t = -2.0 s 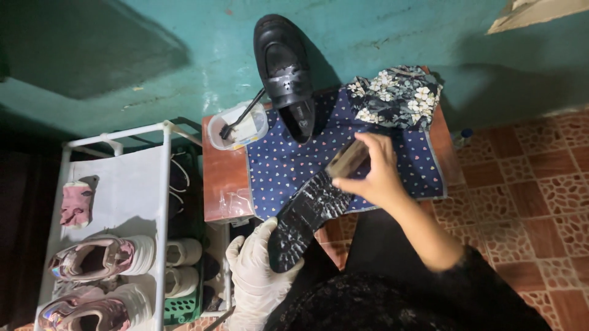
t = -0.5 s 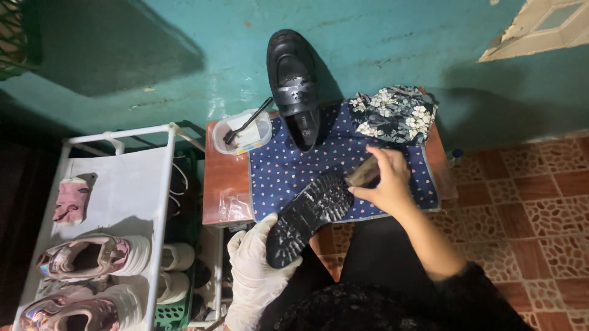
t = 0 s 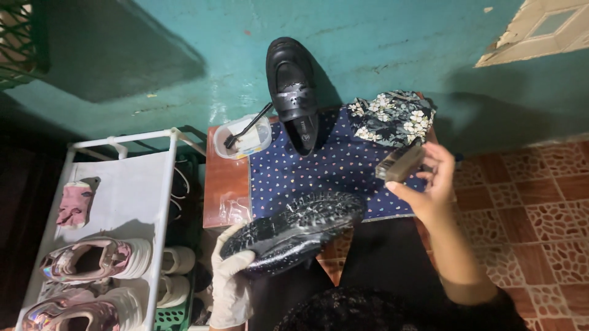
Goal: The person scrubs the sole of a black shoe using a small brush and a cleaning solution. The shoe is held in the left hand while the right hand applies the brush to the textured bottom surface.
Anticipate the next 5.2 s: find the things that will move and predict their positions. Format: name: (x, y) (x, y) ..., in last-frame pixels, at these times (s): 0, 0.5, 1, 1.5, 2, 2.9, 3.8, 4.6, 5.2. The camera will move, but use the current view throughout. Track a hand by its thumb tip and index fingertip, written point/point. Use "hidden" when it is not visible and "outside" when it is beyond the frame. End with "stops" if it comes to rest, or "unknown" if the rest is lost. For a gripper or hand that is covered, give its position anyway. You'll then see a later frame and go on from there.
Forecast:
black loafer: (293, 232) (293, 209) (285, 222) (293, 224) (306, 222) (322, 226) (327, 222) (333, 224) (340, 227)
wooden scrub brush: (401, 164) (404, 171) (399, 174) (359, 191) (359, 199) (360, 197) (371, 185) (358, 193) (360, 201)
left hand: (248, 258)/(243, 224) (254, 235)/(277, 228) (264, 250)/(234, 222) (274, 231)/(253, 218) (306, 241)/(263, 209) (333, 246)/(287, 197) (328, 231)/(283, 197) (341, 239)/(310, 193) (355, 253)/(319, 199)
right hand: (391, 187)/(427, 146) (395, 194)/(431, 155) (389, 196)/(425, 156) (348, 212)/(373, 171) (346, 224)/(370, 177) (354, 218)/(376, 166) (361, 198)/(386, 155) (351, 215)/(371, 162) (359, 226)/(376, 164)

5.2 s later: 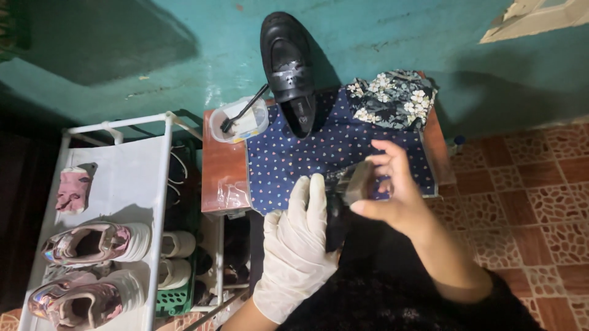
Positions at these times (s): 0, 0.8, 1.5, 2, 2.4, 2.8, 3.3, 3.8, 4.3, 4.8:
black loafer: (337, 208) (326, 205) (306, 207) (304, 206) (305, 209) (318, 203) (319, 201) (314, 206) (309, 197) (306, 196)
wooden scrub brush: (358, 182) (366, 165) (362, 155) (372, 158) (353, 172) (369, 178) (371, 180) (373, 176) (368, 157) (338, 155)
left hand: (352, 233)/(315, 179) (319, 232)/(290, 182) (274, 221)/(249, 200) (279, 229)/(250, 198) (282, 237)/(260, 198) (274, 239)/(305, 208) (338, 260)/(327, 222) (310, 231)/(277, 191) (299, 225)/(281, 187) (298, 222)/(289, 186)
right hand: (357, 207)/(375, 145) (358, 184)/(387, 132) (353, 173)/(381, 126) (359, 178)/(380, 131) (350, 192)/(367, 142) (362, 201)/(378, 152) (363, 198)/(384, 150) (360, 187)/(379, 151) (359, 168)/(385, 131) (330, 169)/(353, 132)

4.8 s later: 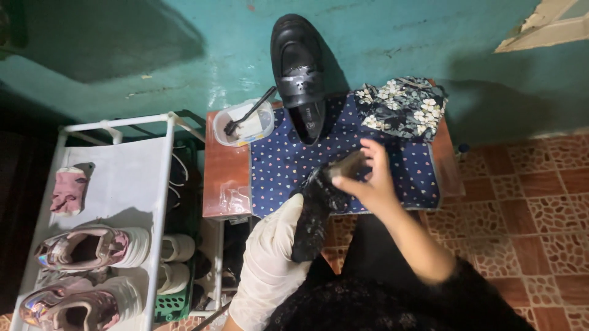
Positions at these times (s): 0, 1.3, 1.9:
black loafer: (315, 211) (321, 201) (329, 203)
wooden scrub brush: (346, 165) (364, 174) (365, 183)
left hand: (305, 237)/(298, 201) (334, 243)/(342, 225) (341, 255)/(358, 241)
right hand: (338, 180)/(362, 141) (362, 201)/(382, 142) (362, 210)/(372, 151)

